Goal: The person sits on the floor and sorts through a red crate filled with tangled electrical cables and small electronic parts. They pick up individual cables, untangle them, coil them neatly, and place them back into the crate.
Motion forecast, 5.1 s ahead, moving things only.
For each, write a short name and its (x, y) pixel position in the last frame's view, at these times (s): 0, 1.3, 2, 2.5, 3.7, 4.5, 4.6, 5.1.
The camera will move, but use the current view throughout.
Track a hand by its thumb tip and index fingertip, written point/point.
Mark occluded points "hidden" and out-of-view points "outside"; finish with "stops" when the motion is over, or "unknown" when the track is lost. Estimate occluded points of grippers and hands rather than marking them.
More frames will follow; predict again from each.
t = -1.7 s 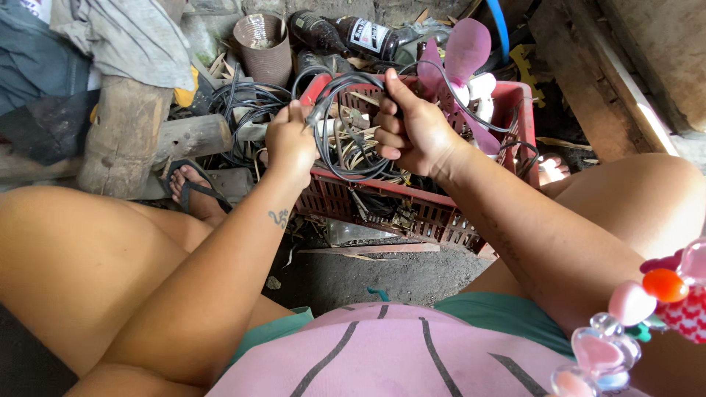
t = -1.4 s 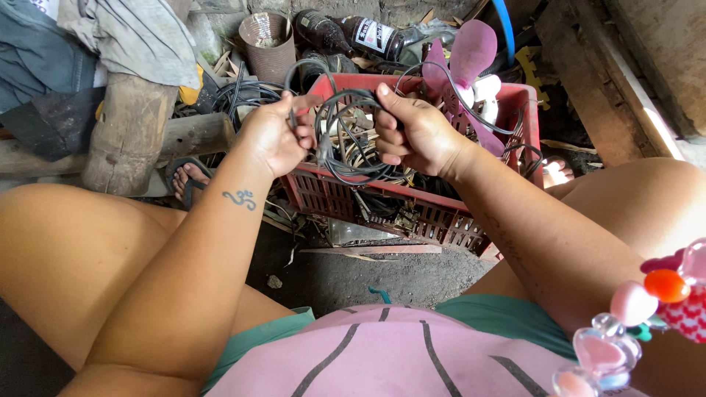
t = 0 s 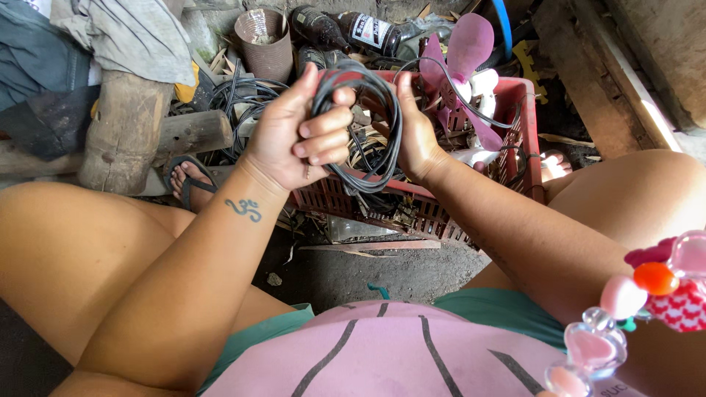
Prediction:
dark gray cable with plugs: (356, 127) (356, 124) (386, 158) (383, 133) (281, 98) (367, 154) (373, 159) (335, 93)
left hand: (309, 66)/(333, 100) (365, 115)/(374, 107) (365, 98)/(382, 133) (353, 89)/(365, 111) (229, 62)/(249, 72) (358, 111)/(375, 142) (358, 106)/(373, 148) (278, 48)/(297, 83)
right hand: (403, 77)/(361, 81) (370, 187)/(359, 180) (396, 93)/(406, 99) (385, 87)/(394, 115) (398, 162)/(393, 164) (370, 155)/(380, 140) (372, 150)/(387, 132) (449, 57)/(463, 82)

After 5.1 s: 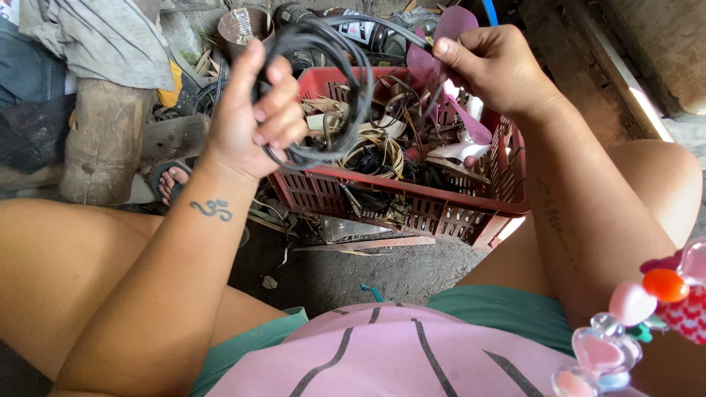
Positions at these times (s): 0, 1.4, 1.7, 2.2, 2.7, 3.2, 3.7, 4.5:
dark gray cable with plugs: (317, 94) (367, 144) (341, 113) (264, 76) (337, 125) (365, 156) (354, 131) (268, 78)
left hand: (255, 51)/(276, 86) (349, 110)/(374, 149) (276, 60)/(313, 100) (167, 39)/(217, 55) (316, 91)/(343, 112) (362, 118)/(375, 155) (316, 86)/(344, 127) (183, 53)/(219, 62)
right hand: (430, 53)/(446, 78) (362, 120)/(382, 107) (392, 65)/(410, 79) (368, 145)/(363, 149) (343, 208)/(341, 194) (373, 150)/(380, 130) (406, 80)/(415, 81) (351, 142)/(351, 150)

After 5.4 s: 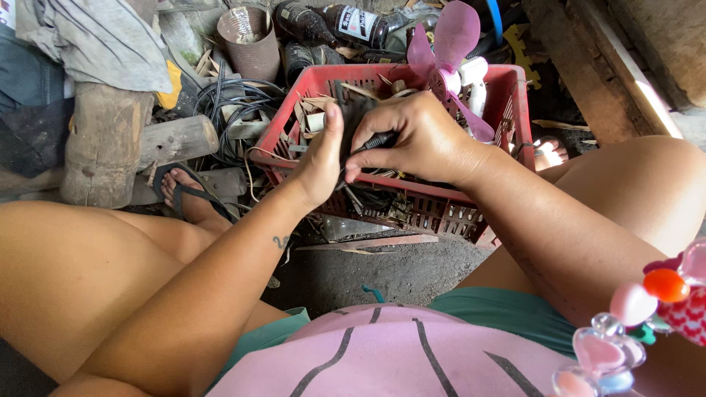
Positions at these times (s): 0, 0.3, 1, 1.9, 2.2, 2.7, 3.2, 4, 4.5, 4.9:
dark gray cable with plugs: (351, 143) (349, 166) (355, 172) (351, 133) (356, 132) (354, 146) (350, 153) (356, 159) (355, 157) (358, 134)
left hand: (325, 106)/(371, 134) (357, 110)/(373, 143) (376, 156)/(364, 160) (280, 76)/(322, 113) (288, 80)/(336, 121) (330, 119)/(323, 157) (331, 122)/(313, 166) (317, 95)/(320, 168) (309, 94)/(331, 157) (337, 105)/(341, 121)
right hand: (355, 168)/(357, 154) (362, 153)/(367, 134) (354, 142)/(363, 119) (374, 86)/(380, 121) (375, 86)/(379, 115) (363, 110)/(367, 127) (352, 142)/(347, 143) (363, 147)/(356, 151) (358, 132)/(348, 129) (366, 113)/(361, 116)

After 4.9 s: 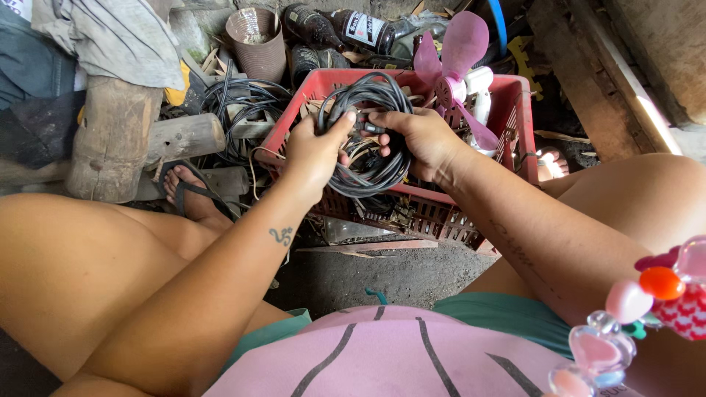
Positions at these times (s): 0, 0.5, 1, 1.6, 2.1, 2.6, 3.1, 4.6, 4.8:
dark gray cable with plugs: (364, 136) (361, 136) (367, 135) (365, 159) (373, 178) (370, 195) (380, 185) (351, 155) (347, 151)
left hand: (345, 106)/(348, 122) (341, 111)/(344, 126) (317, 102)/(329, 130) (331, 110)/(346, 133) (355, 132)/(358, 153) (353, 117)/(361, 172) (380, 162)/(358, 130) (341, 133)/(320, 116) (339, 127)/(325, 116)
right hand: (373, 114)/(368, 117) (377, 93)/(372, 112) (389, 76)/(367, 99) (357, 148)/(353, 117) (350, 163)/(354, 132) (355, 139)/(375, 126) (374, 114)/(373, 132) (351, 133)/(355, 141) (349, 133)/(351, 135)

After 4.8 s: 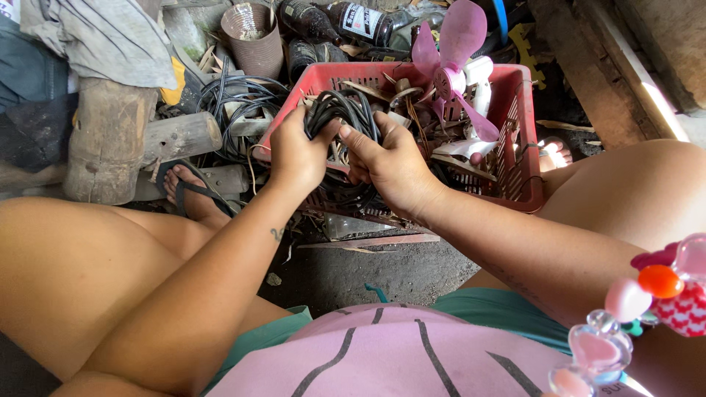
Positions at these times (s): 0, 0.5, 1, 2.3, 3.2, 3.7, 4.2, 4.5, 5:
dark gray cable with plugs: (344, 148) (350, 153) (368, 158) (350, 158) (289, 123) (254, 130) (271, 136) (264, 137) (262, 136)
left hand: (336, 123)/(321, 113) (345, 127)/(339, 118) (358, 128)/(342, 159) (302, 122)/(325, 149) (246, 125)/(272, 126) (223, 135)/(248, 146) (245, 139)/(264, 157) (241, 142)/(259, 160) (242, 139)/(257, 156)
right hand: (344, 130)/(348, 132) (351, 129)/(361, 137) (399, 93)/(397, 136) (364, 135)/(365, 144) (360, 140)/(356, 141) (376, 146)/(378, 141) (389, 171)/(375, 172) (348, 161)/(348, 153) (329, 87)/(356, 92)

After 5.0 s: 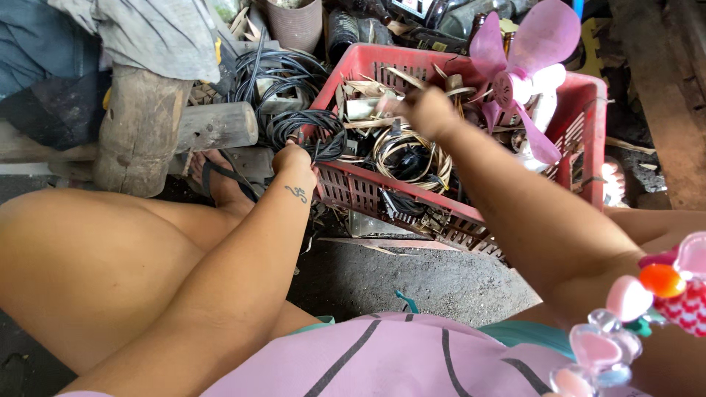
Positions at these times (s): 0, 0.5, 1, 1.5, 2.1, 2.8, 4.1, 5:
dark gray cable with plugs: (306, 136) (316, 105) (305, 111) stops
left hand: (287, 138)/(299, 154) (274, 111)/(292, 127) (273, 110)/(294, 119) (273, 108)/(294, 118) (277, 107)/(297, 120) (276, 110)/(296, 122) (281, 111)/(298, 129) (279, 105)/(298, 127)
right hand: (382, 105)/(405, 107) (389, 70)/(395, 77) (353, 127)/(356, 122) (390, 121)/(399, 103) (404, 90)/(409, 82) (373, 117)/(369, 106) (437, 53)/(436, 58) (354, 124)/(348, 129)

